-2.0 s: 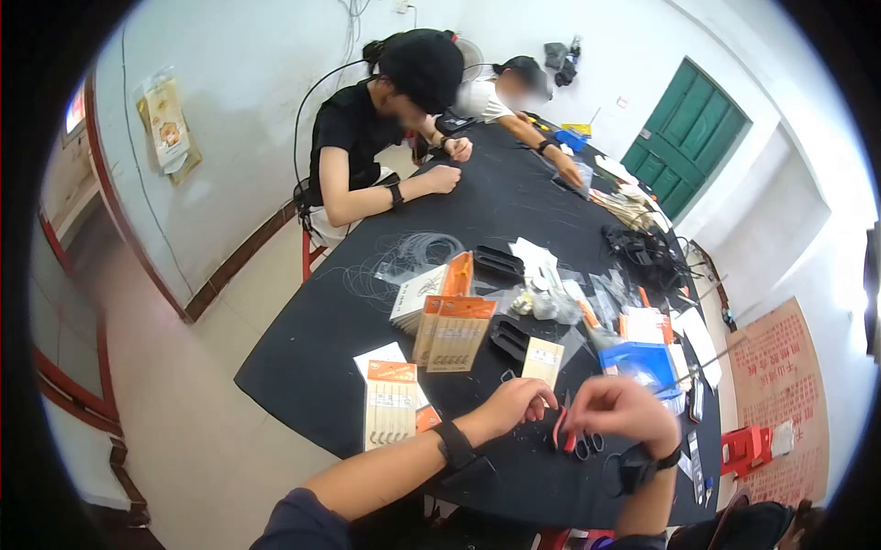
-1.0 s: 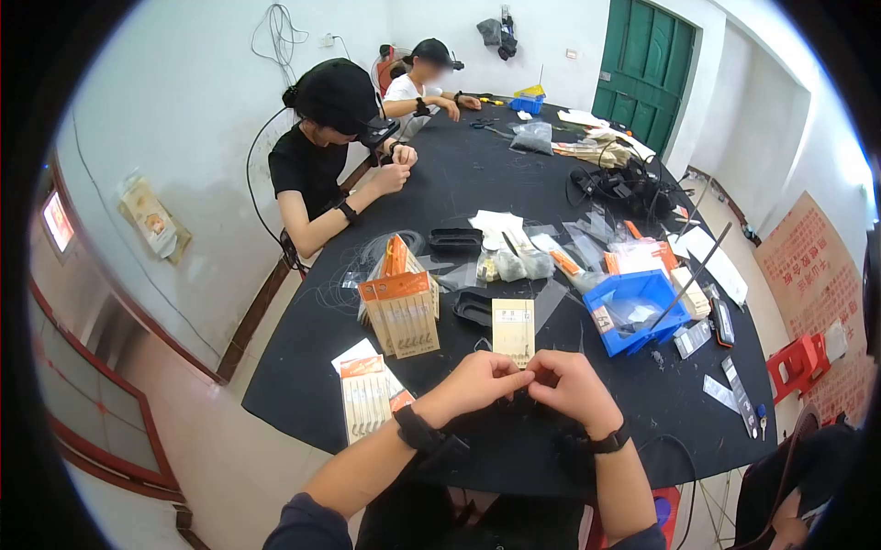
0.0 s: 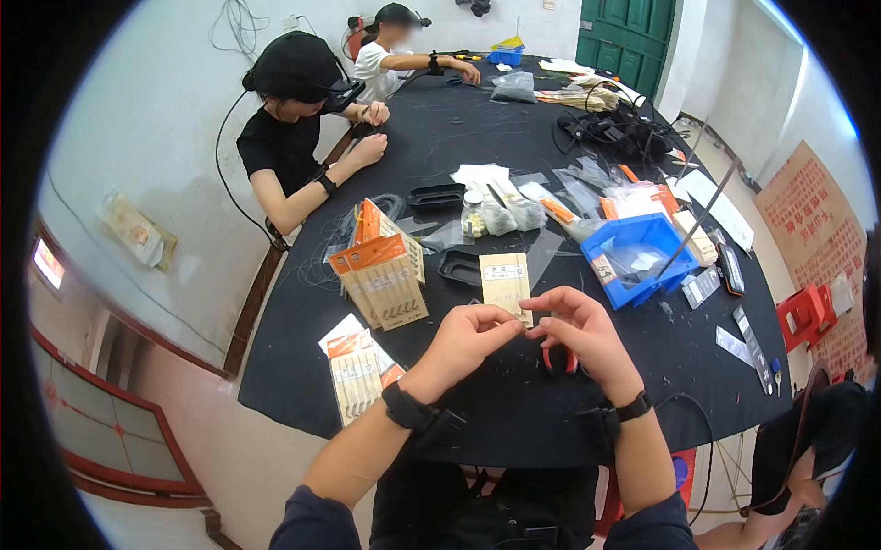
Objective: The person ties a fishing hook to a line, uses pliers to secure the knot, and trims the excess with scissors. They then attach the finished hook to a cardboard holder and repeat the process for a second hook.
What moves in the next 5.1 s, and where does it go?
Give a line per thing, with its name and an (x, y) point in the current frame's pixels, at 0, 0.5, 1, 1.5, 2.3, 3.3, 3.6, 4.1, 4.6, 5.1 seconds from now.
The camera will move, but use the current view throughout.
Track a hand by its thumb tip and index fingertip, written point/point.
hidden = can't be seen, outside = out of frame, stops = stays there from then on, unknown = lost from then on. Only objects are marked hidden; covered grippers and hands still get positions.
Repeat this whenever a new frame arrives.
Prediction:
small metal fishing hook: (526, 329) (527, 324) (527, 325) (524, 327) (525, 321) (528, 322) (535, 320) (529, 323) (527, 324) (549, 319)
left hand: (520, 323)/(525, 327) (518, 324)/(525, 330) (519, 325)/(525, 334) (516, 318)/(521, 339) (522, 322)/(524, 328) (521, 321)/(528, 326) (509, 319)/(516, 303) (518, 329)/(522, 317) (517, 337)/(524, 315) (511, 330)/(521, 300)
right hand: (543, 321)/(535, 308) (534, 325)/(534, 320) (537, 323)/(536, 320) (535, 330)/(536, 326) (534, 326)/(532, 317) (534, 324)/(533, 320) (541, 316)/(540, 314) (535, 324)/(534, 321) (534, 326)/(534, 326) (554, 313)/(553, 314)

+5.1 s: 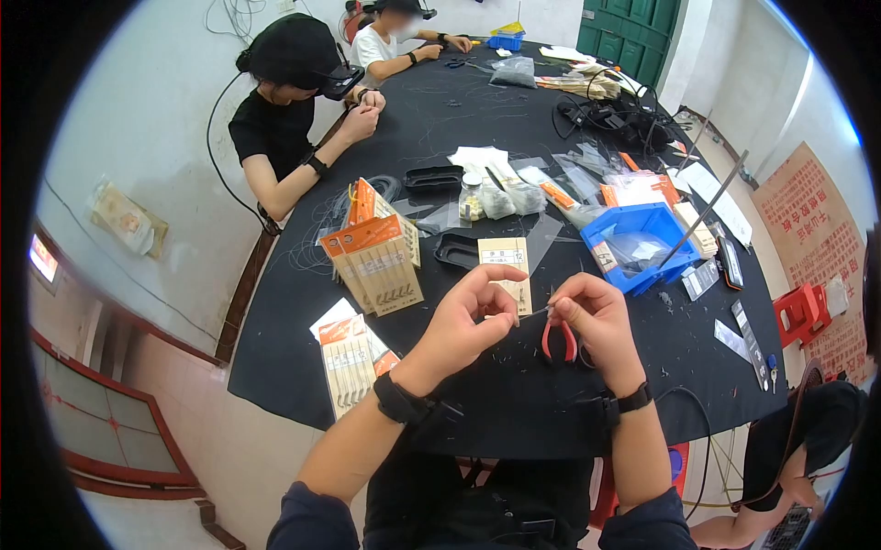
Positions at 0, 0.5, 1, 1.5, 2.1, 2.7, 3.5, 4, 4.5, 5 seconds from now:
small metal fishing hook: (551, 307) (532, 321) (554, 304) (579, 278) (588, 274) (545, 297) (529, 311) stops
thin clear fishing line: (534, 312) (530, 323) (537, 307) (549, 286) (554, 302) (532, 300) (530, 316) (535, 317) (531, 310) (529, 319)
left hand: (511, 318)/(522, 286) (519, 329)/(520, 324) (512, 312)/(519, 321) (456, 273)/(463, 304) (493, 329)/(509, 357) (506, 300)/(524, 273) (525, 315)/(527, 320) stops
right hand: (556, 300)/(554, 302) (538, 319)/(539, 320) (562, 299)/(559, 302) (587, 273)/(584, 277) (595, 271)/(590, 274) (551, 290)/(549, 299) (536, 306)/(532, 308) (539, 308)/(532, 299) (539, 308)/(539, 304) (533, 310)/(533, 316)

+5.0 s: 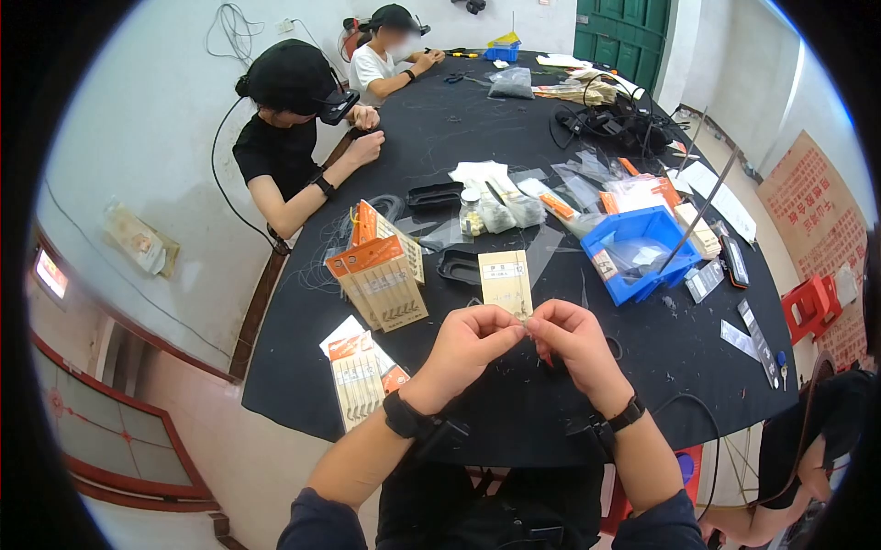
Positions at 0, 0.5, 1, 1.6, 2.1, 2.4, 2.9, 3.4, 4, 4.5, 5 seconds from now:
left hand: (520, 330)/(524, 331) (523, 335)/(524, 337) (519, 332)/(521, 333) (522, 334)/(518, 338) (520, 343)/(518, 336) (517, 345)/(516, 337) (517, 350)/(517, 343) (517, 349)/(517, 343) (514, 342)/(512, 336) (513, 333)/(511, 330) (517, 334)/(518, 334)
right hand: (530, 322)/(532, 327) (531, 324)/(534, 328) (540, 315)/(543, 319) (539, 327)/(544, 321) (537, 336)/(536, 325) (538, 340)/(538, 330) (536, 348)/(538, 338) (532, 344)/(538, 341) (527, 348)/(534, 341) (529, 343)/(537, 330) (539, 333)/(543, 324)

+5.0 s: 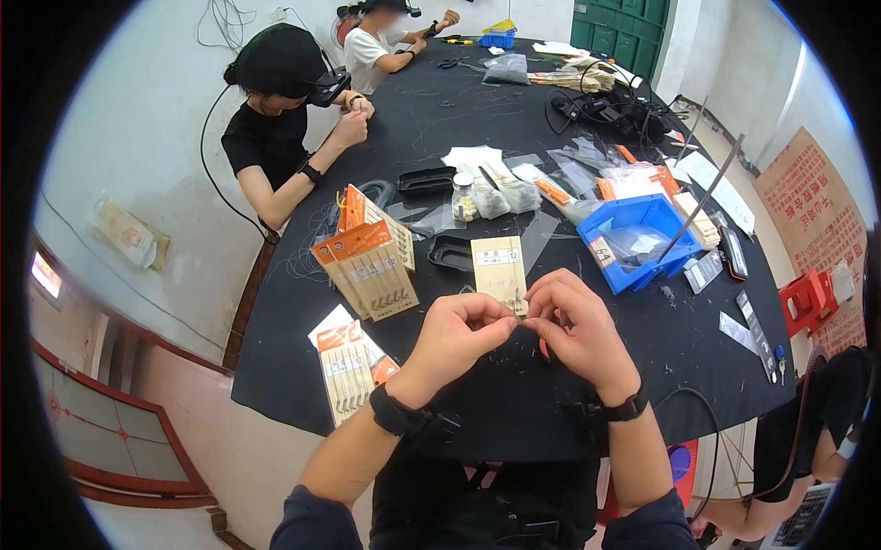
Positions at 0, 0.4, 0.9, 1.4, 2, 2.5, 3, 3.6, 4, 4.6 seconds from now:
small metal fishing hook: (520, 319) (522, 320) (519, 322) (520, 331) (522, 341) (520, 342) (518, 333) (518, 322) stops
thin clear fishing line: (523, 322) (525, 322) (522, 323) (521, 333) (523, 344) (523, 345) (519, 338) (519, 324) stops
right hand: (534, 323)/(538, 313) (538, 323)/(543, 312) (534, 326)/(540, 313) (531, 337)/(536, 322) (529, 348)/(534, 337) (527, 350)/(533, 342) (527, 344)/(530, 331) (531, 329)/(535, 321) (530, 327)/(533, 315) (524, 339)/(531, 334)

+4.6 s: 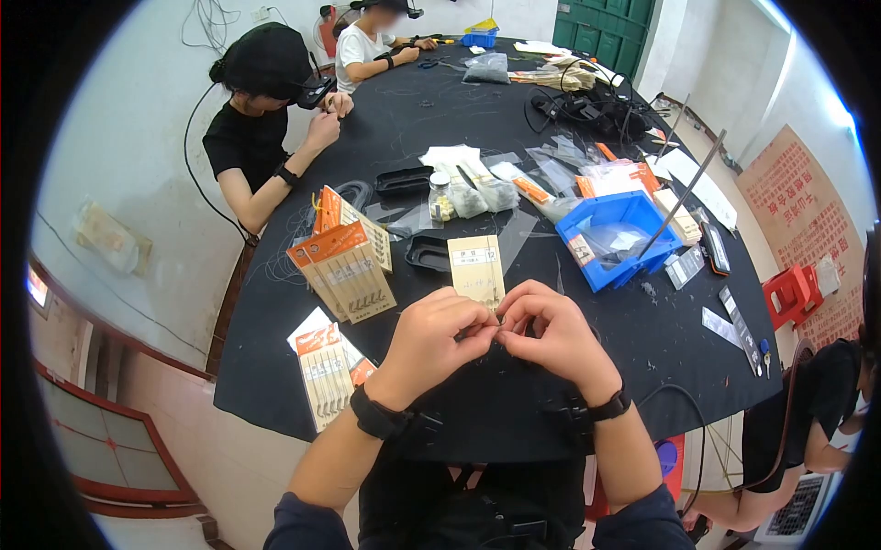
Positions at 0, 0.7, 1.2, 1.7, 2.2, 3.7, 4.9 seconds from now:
thin clear fishing line: (500, 330) (505, 319) (499, 320) (502, 328) (499, 327) (488, 326) (503, 312)
right hand: (503, 339)/(509, 333) (515, 324)/(517, 314) (502, 340)/(508, 322) (503, 335)/(506, 328) (502, 336)/(506, 332) (483, 342)/(488, 325) (506, 307)/(508, 304)

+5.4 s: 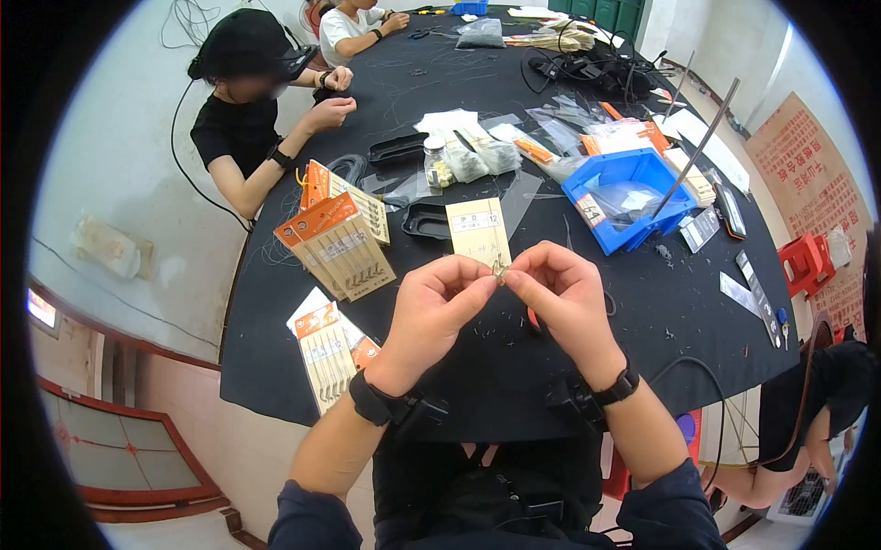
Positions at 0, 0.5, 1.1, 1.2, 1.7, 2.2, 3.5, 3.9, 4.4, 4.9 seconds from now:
small metal fishing hook: (500, 278) (500, 281) (502, 283) (504, 288) (511, 294) (510, 292) (514, 306) (512, 297) stops
thin clear fishing line: (502, 275) (503, 279) (508, 279) (508, 287) (512, 288) (510, 284) (516, 299) (516, 293) (512, 284) (508, 288)
left hand: (490, 281)/(492, 280) (493, 286)/(495, 284) (493, 282)/(495, 287) (497, 283)/(498, 290) (501, 294)/(503, 304) (503, 292)/(507, 302) (508, 306)/(504, 312) (504, 298)/(505, 303) (500, 293)/(502, 296) (507, 298)/(503, 304)

